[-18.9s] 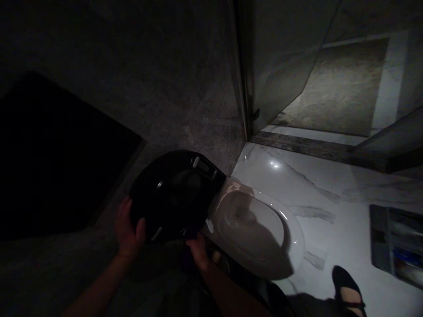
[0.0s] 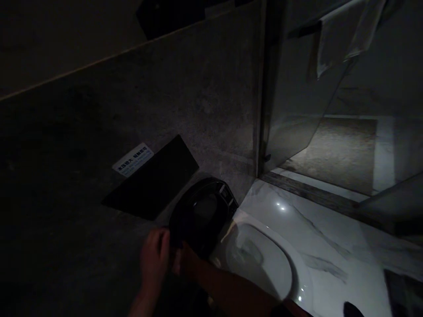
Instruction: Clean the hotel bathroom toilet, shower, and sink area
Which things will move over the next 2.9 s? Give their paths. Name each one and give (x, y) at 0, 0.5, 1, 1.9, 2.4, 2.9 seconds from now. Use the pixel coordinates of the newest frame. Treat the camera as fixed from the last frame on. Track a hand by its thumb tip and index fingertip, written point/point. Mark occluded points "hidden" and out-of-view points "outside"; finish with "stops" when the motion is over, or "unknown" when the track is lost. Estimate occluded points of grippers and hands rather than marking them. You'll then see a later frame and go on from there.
purple cleaning cloth: (174, 255) (209, 193) (252, 213) (265, 229) (289, 300) (257, 243)
left hand: (170, 234)/(170, 233) (199, 207)/(198, 191) (198, 204)/(200, 192) (200, 207)/(195, 194) (205, 214)/(199, 193) (202, 210)/(201, 199)
right hand: (168, 268)/(165, 270) (203, 202)/(205, 192) (249, 223)/(245, 216) (271, 239)/(262, 233) (279, 304)/(281, 296) (251, 233)/(256, 227)

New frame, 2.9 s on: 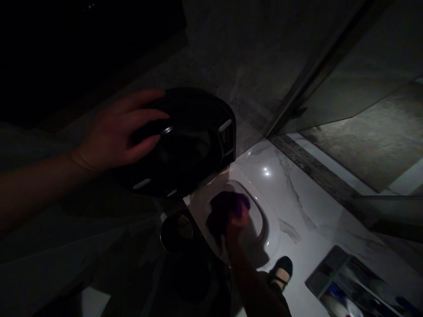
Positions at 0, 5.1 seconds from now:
purple cleaning cloth: (238, 205) (226, 176)
left hand: (162, 143)/(167, 120) (161, 135)/(166, 127)
right hand: (237, 194)/(245, 188) (216, 181)/(219, 175)

